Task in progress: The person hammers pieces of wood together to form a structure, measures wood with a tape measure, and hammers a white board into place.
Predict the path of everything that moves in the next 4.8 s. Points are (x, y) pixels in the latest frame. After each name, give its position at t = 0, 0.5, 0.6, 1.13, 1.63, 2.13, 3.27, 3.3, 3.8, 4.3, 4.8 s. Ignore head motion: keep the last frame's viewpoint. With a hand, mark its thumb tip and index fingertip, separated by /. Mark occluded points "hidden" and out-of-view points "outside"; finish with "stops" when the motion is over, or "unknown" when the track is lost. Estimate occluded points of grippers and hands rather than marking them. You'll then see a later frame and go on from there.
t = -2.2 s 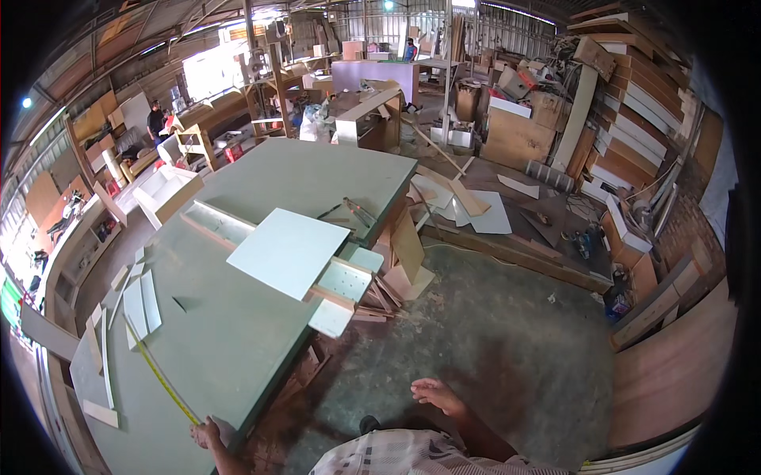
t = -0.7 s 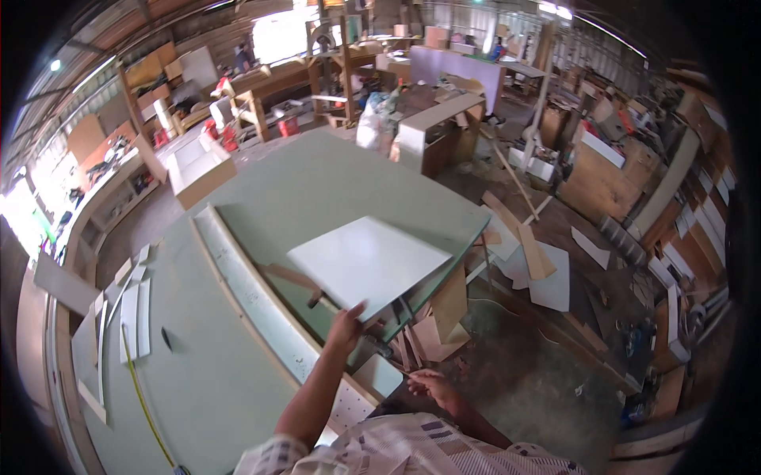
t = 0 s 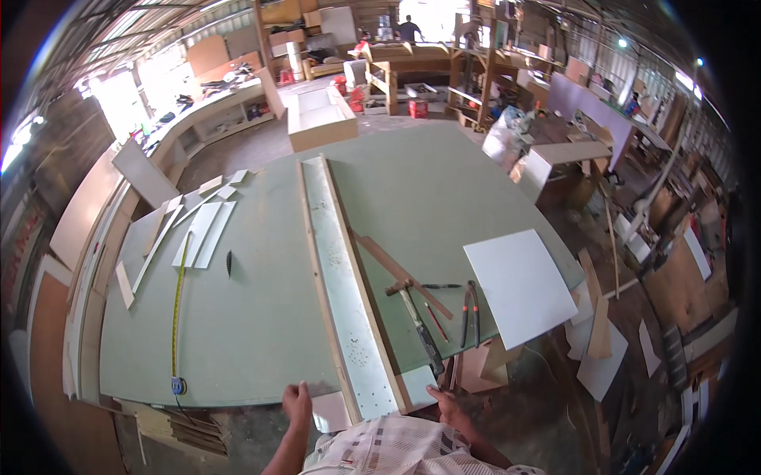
long T-shaped wooden saw fence: (345, 291) (342, 292) (332, 297) (291, 333) (284, 315) (289, 299) (242, 310) (243, 311) (232, 311) (201, 362) (184, 377)
hammer: (420, 325) (420, 325) (420, 325) (420, 325) (420, 325) (417, 324) (257, 325) (260, 323) (257, 329) (281, 264) (247, 259)
left hand: (302, 379)/(303, 389) (317, 394)/(322, 406) (315, 395)/(325, 407) (336, 427)/(324, 412) (352, 431)/(336, 418) (326, 429)/(311, 425) (239, 408)/(241, 402) (240, 408)/(242, 403) (242, 413)/(244, 407) outside outside
right hand: (428, 388)/(426, 387) (422, 377)/(428, 380) (411, 383)/(419, 382) (348, 418)/(367, 406) (345, 406)/(348, 395) (416, 337)/(424, 320) (287, 326)/(278, 312) (288, 325)/(279, 312) (286, 331)/(281, 320) (299, 268)/(298, 262) (261, 261)/(263, 254)

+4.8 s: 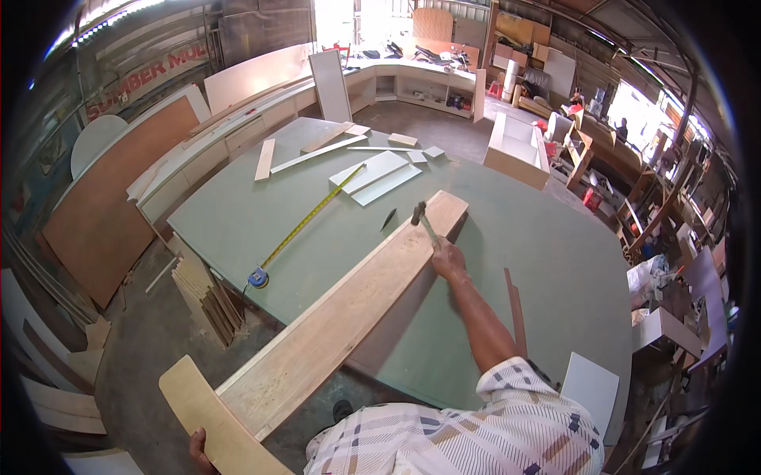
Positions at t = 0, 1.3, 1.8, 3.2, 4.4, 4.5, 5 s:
long T-shaped wooden saw fence: (345, 311) (413, 227) (466, 226) (506, 336) (528, 339) (531, 340) (550, 344)
hammer: (432, 235) (410, 346) stops
thin brown wood strip: (512, 303) (512, 303) (558, 294) (591, 320) stops
thin brown wood strip: (521, 335) (524, 363) (579, 309) (596, 334) stops
left hand: (192, 427)/(199, 413) (321, 314)/(308, 296) (419, 336)/(406, 325) (464, 429)/(466, 414) (508, 369)/(501, 366) (512, 370)/(506, 367) (530, 376)/(524, 374)
right hand: (434, 244)/(436, 237) (494, 357)/(502, 342) (558, 332)/(565, 322) (494, 445)/(494, 435) (523, 459)/(510, 445) (529, 458)/(516, 447) (537, 462)/(525, 450)

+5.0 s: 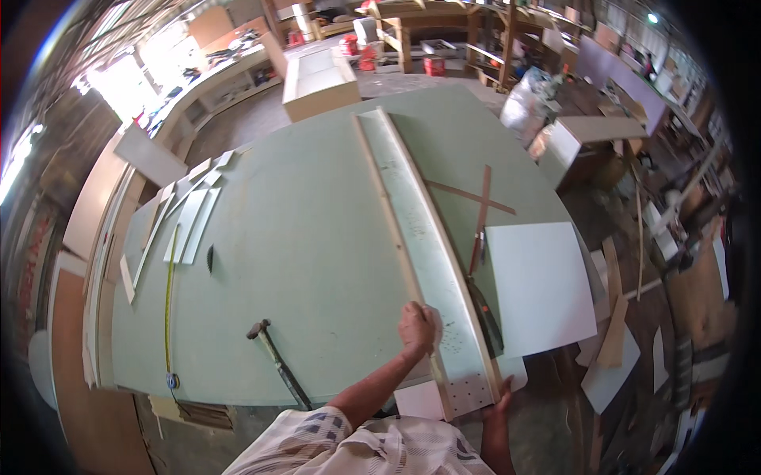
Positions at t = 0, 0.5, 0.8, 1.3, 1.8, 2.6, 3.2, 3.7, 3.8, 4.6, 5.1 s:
yellow tape measure: (172, 380) (172, 380) (172, 380) (172, 380) (169, 380) (179, 378) (182, 365) (169, 349) (160, 344) (194, 371) (158, 336)
long T-shaped wooden saw fence: (430, 255) (427, 250) (400, 259) (332, 283) (309, 265) stops
hammer: (279, 362) (279, 362) (279, 362) (279, 362) (279, 362) (279, 362) (279, 355) (264, 348) (237, 350) (198, 378) (198, 378)
left hand: (426, 305)/(419, 307) (435, 303)/(424, 302) (404, 313)/(395, 315) (321, 331)/(310, 330) (188, 371)/(173, 372) (181, 367)/(185, 362) (184, 346)/(193, 349) (174, 330)/(181, 333) (166, 327)/(174, 331) (202, 362)/(210, 363) (177, 339)/(178, 334)
right hand: (512, 374)/(493, 366) (516, 369)/(495, 365) (491, 381)/(473, 375) (433, 391)/(415, 387) (491, 416)/(505, 421) (313, 353)/(321, 344) (291, 350)/(297, 341) (281, 347)/(281, 339) (254, 353)/(254, 344) (194, 339)/(202, 338) (222, 281)/(221, 285)

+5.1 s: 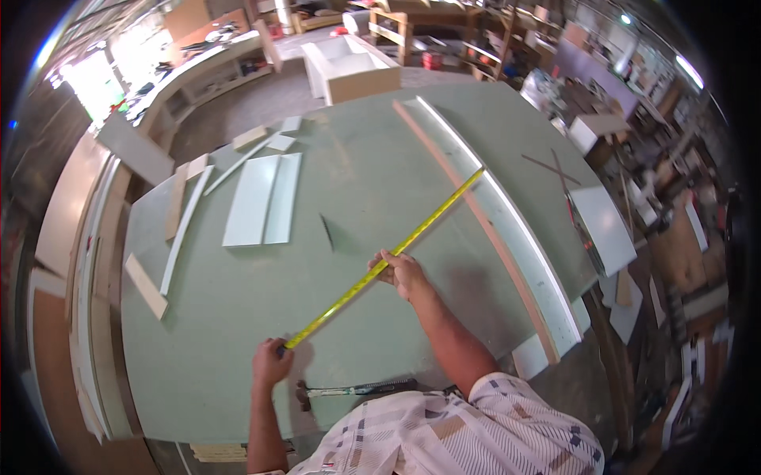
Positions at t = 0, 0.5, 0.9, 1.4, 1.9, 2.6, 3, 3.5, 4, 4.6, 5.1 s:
yellow tape measure: (282, 350) (263, 303) (250, 293) (254, 277) (255, 273) (244, 275) stops
long T-shaped wooden saw fence: (505, 220) (505, 220) (505, 220) (485, 199) (486, 196) (473, 207) (468, 205) stops
left hand: (290, 348)/(285, 342) (264, 309)/(260, 309) (256, 293)/(252, 294) (261, 278)/(256, 279) (263, 274)/(258, 275) (245, 274)/(241, 275) (249, 277)/(245, 278) (250, 281)/(246, 282) stops
right hand: (385, 248)/(378, 253) (391, 246)/(384, 255) (448, 242)/(448, 243) (516, 279)/(526, 262) (516, 271)/(523, 261) (503, 279)/(514, 269) (498, 280)/(508, 270) stops

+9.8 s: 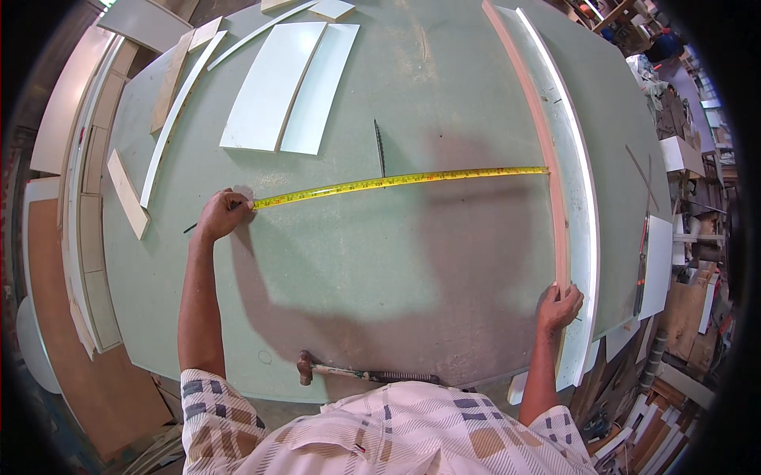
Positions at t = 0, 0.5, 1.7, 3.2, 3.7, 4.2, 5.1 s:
yellow tape measure: (243, 202) (243, 199) (244, 198) (252, 187) (247, 197) stops
left hand: (250, 203)/(248, 202) (250, 200)/(248, 199) (253, 200)/(249, 200) (259, 190)/(256, 188) (255, 198)/(252, 200) stops

